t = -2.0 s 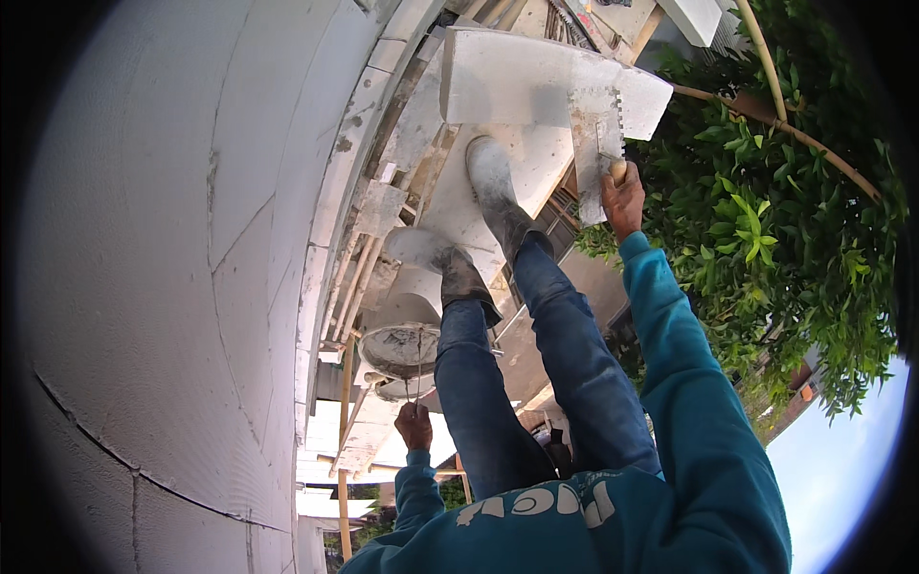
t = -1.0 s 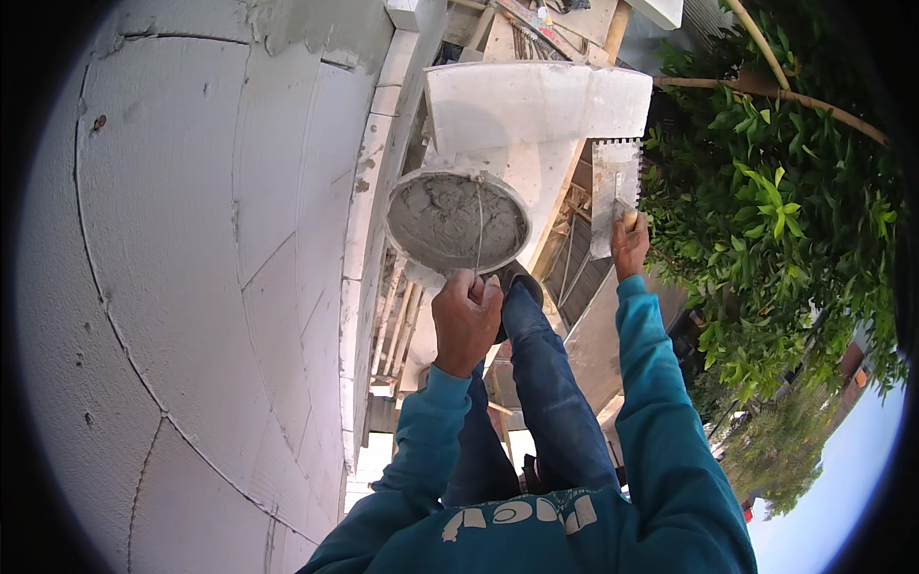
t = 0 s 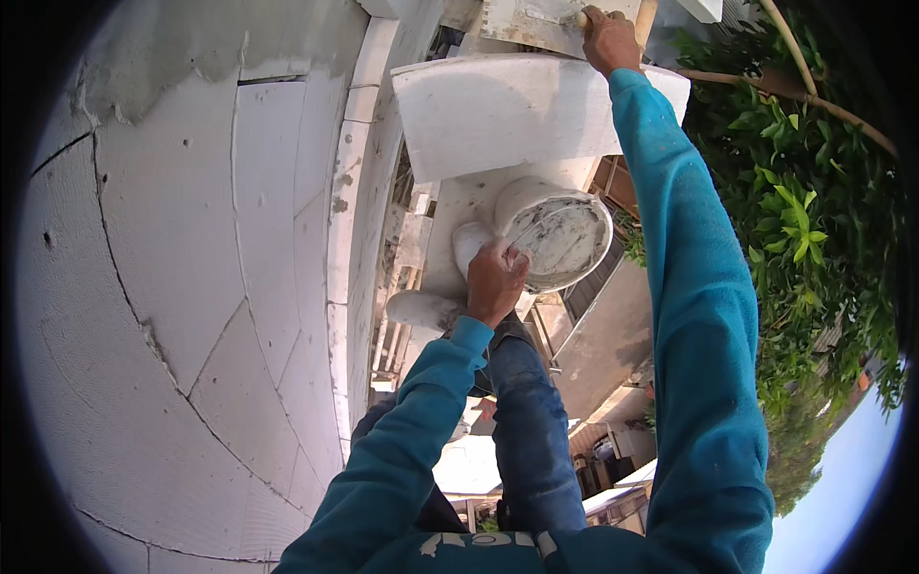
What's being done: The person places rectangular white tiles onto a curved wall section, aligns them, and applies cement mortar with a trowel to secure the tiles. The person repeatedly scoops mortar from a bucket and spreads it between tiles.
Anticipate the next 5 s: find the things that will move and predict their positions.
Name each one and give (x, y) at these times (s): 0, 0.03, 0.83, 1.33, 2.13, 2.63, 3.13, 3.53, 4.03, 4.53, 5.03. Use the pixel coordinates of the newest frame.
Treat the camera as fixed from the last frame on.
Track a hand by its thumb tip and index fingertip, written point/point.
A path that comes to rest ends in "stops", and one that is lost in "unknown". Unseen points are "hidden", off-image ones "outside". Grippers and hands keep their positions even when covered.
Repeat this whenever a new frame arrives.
white bucket of mortar with wire handle: (554, 235) (554, 236) (548, 229) (548, 229) (548, 229) (548, 229) (548, 229) (548, 229) (547, 232) (545, 234) (532, 227)
pointed masonry trowel with wooden handle: hidden hidden hidden hidden (425, 443) (392, 465) (372, 346) (580, 292) (620, 272) (552, 255) (590, 272)
left hand: (529, 257)/(513, 258) (523, 253)/(506, 252) (490, 242)/(475, 238) (382, 408)/(383, 408) (418, 476)/(414, 478) (372, 523)/(374, 523) (353, 459)/(352, 442) (465, 394)/(469, 377) (514, 250)/(493, 242) (509, 264)/(496, 231) (433, 301)/(430, 266)
right hand: (581, 26)/(585, 15) (573, 19)/(580, 12) (553, 61)/(552, 39) (577, 198)/(580, 175) (571, 216)/(569, 196) (527, 245)/(526, 226) (370, 435)/(375, 410) (551, 376)/(562, 361) (651, 316)/(661, 295) (566, 295)/(578, 278) (576, 313)/(585, 305)

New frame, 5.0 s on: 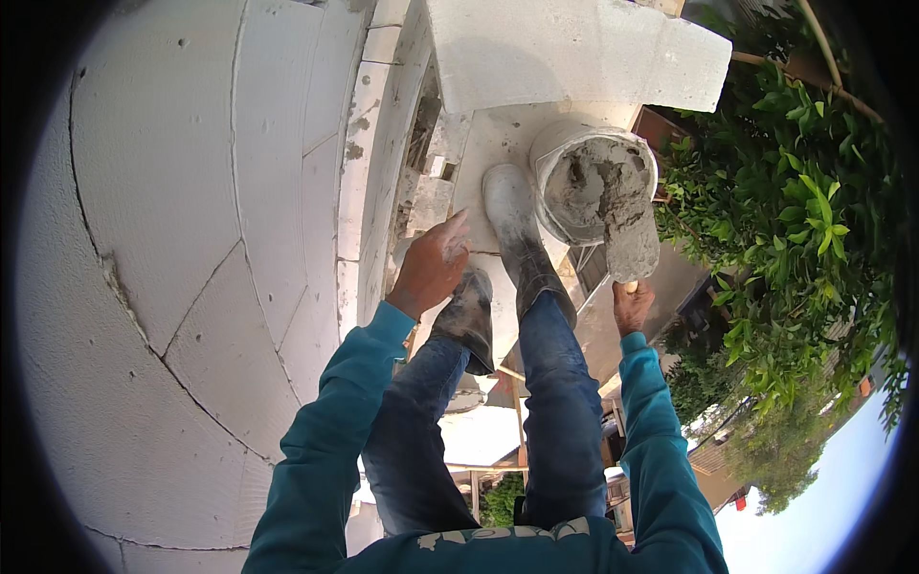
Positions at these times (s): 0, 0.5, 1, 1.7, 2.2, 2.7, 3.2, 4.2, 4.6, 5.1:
pointed masonry trowel with wooden handle: (629, 237) (434, 135) (405, 48) outside (374, 3) (387, 0) (378, 34) (349, 45) (326, 98) (686, 227)
left hand: (465, 251)/(463, 211) (390, 325)/(383, 285) (328, 337)/(311, 300) (317, 425)/(303, 378) (333, 408)/(326, 360) (336, 418)/(322, 376) (345, 420)/(330, 377) (353, 425)/(339, 385) (354, 394)/(342, 351) (395, 214)/(403, 178)
right hand: (612, 280)/(621, 272) (453, 230)/(454, 209) (396, 105)/(412, 101) (399, 32)/(412, 20) (380, 57)/(398, 40) (387, 42)/(406, 28) (370, 90)/(386, 74) (338, 103)/(355, 83) (345, 159)/(365, 132) (703, 285)/(719, 266)

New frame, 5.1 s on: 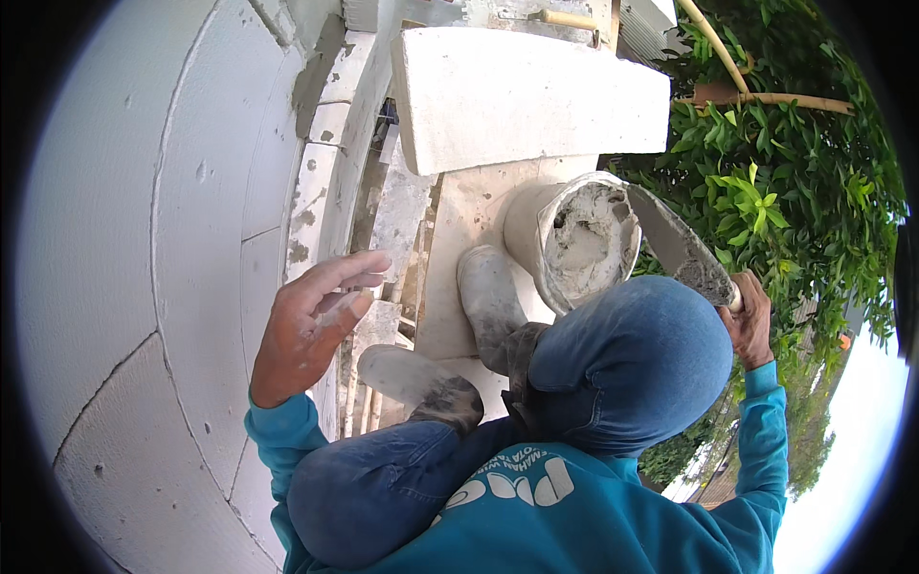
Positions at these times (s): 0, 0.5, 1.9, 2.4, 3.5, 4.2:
pointed masonry trowel with wooden handle: (685, 254) (597, 271) (341, 225) (280, 209) (277, 264) (280, 262)
left hand: (371, 298)/(373, 253) (540, 297)/(525, 252) (456, 348)/(451, 343) unknown
right hand: (720, 304)/(729, 277) (607, 333)/(616, 329) (389, 305)/(393, 295) (294, 284)/(310, 263) (296, 338)/(307, 317) (287, 327)/(300, 308)

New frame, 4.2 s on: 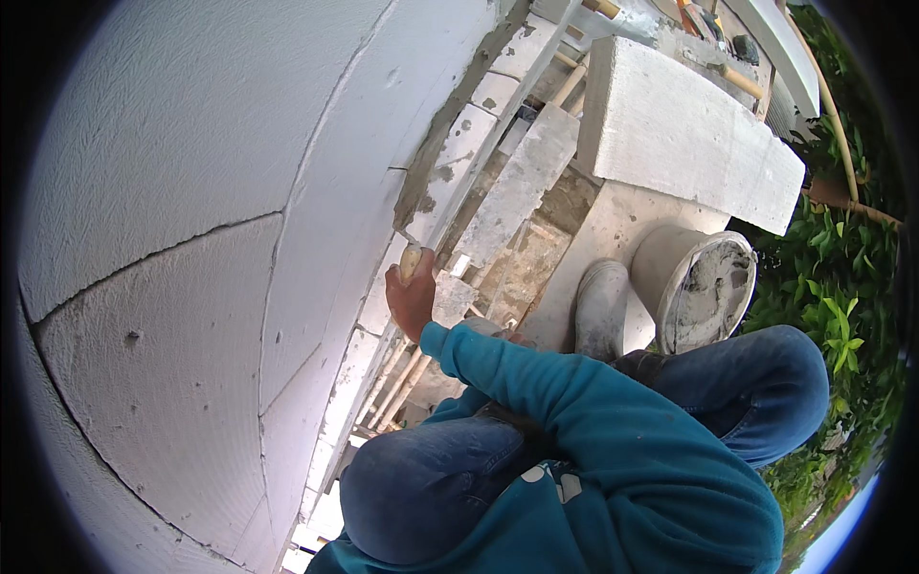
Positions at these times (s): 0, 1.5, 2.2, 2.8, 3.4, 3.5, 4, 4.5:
pointed masonry trowel with wooden handle: (411, 202) (699, 337) (700, 327) (794, 250) (424, 178) (413, 187) (435, 184) (417, 227)
right hand: (392, 267)/(413, 254) (714, 428)/(720, 415) (674, 428)/(678, 421) (788, 304)/(799, 289) (478, 163)/(475, 147) (468, 173)/(462, 159) (470, 163)/(467, 153) (468, 202)/(455, 188)

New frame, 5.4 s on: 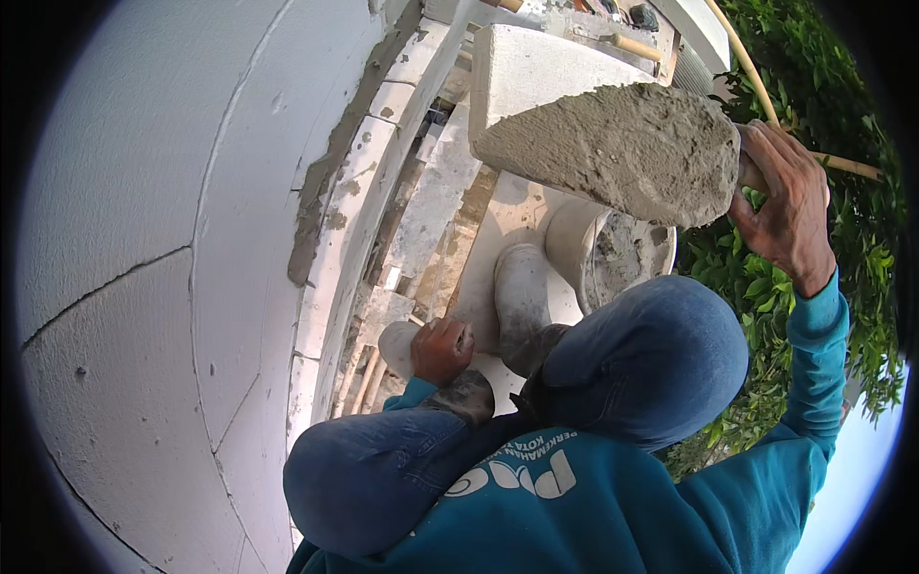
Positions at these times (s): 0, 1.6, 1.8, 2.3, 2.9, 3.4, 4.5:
pointed masonry trowel with wooden handle: (646, 155) (631, 259) (708, 227) (351, 164) (358, 198) (325, 226) (371, 126)
right hand: (741, 174)/(736, 135) (511, 412)/(530, 386) (703, 275)/(713, 261) (407, 136)/(403, 125) (401, 241)/(412, 223) (314, 284)/(328, 278) (351, 185)/(373, 170)

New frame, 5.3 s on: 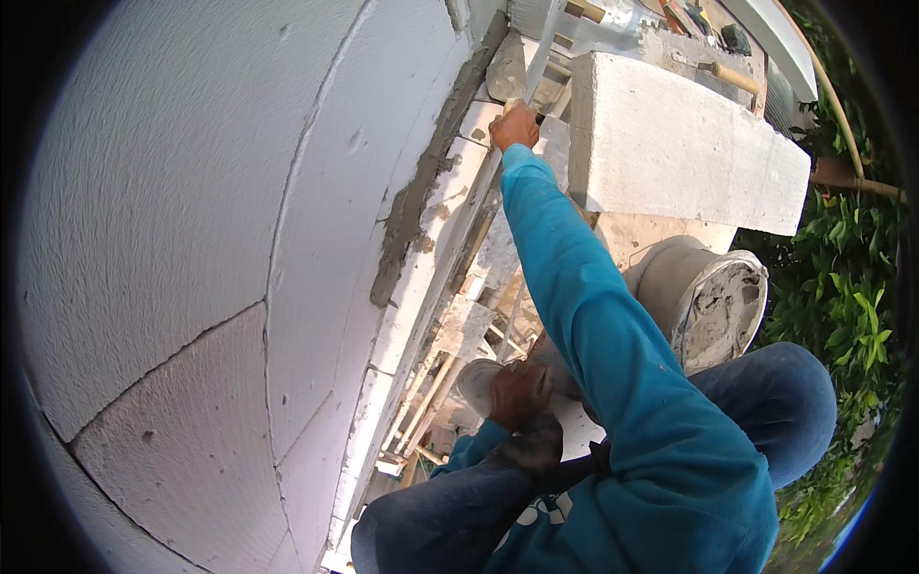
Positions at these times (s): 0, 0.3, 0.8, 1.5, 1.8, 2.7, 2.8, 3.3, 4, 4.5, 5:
pointed masonry trowel with wooden handle: (507, 75) (512, 103) (507, 76) (486, 168) (486, 168) (480, 241) (566, 288) (730, 349) (737, 248) (493, 200) (485, 211)
right hand: (493, 121)/(513, 111) (504, 161)/(519, 146) (503, 114)/(516, 106) (495, 234)/(501, 205) (487, 227)/(504, 199) (527, 295)/(540, 284) (654, 327)/(654, 313) (769, 389)/(771, 381) (794, 339)/(796, 322) (487, 281)/(505, 259) (501, 284)/(512, 257)

